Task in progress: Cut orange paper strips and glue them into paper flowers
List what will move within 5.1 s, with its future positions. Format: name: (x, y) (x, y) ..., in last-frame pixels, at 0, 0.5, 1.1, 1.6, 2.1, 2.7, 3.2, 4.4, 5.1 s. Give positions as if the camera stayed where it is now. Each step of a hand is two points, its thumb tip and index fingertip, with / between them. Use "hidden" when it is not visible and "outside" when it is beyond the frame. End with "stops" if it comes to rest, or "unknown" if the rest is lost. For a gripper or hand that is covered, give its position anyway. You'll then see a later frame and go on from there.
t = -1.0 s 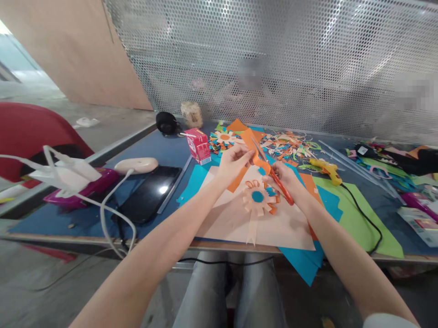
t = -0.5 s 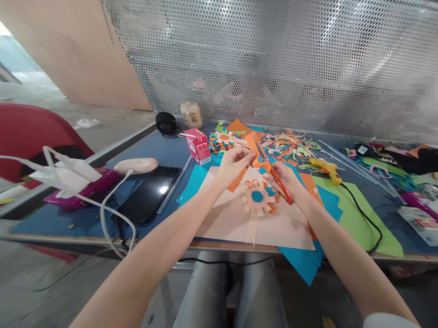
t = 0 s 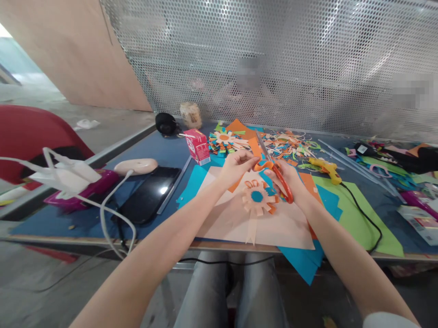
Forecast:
orange-handled scissors: (277, 166) (283, 162) (274, 163) (275, 164) (275, 172) (271, 175) (274, 171) (274, 169) (287, 158)
orange paper strip: (256, 150) (251, 154) (255, 154) (253, 151) (245, 139) (241, 147) (246, 151) (245, 151) hidden
left hand: (261, 159)/(254, 163) (249, 154)/(246, 152) (257, 160)/(250, 158) (257, 157)/(244, 134) (246, 153)/(248, 133) (248, 155)/(247, 149) (253, 157)/(250, 159) (253, 158)/(242, 164) (255, 175)/(255, 159)

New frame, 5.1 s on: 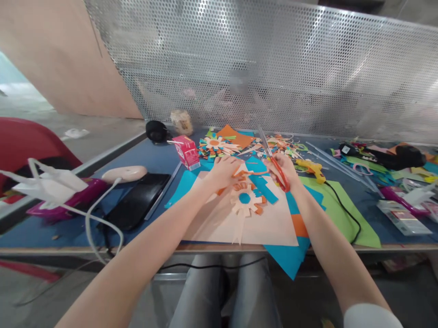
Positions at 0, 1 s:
orange-handled scissors: (272, 159) (294, 151)
left hand: (243, 177)/(244, 162) (254, 162)/(257, 164)
right hand: (261, 161)/(272, 165) (287, 144)/(290, 154)

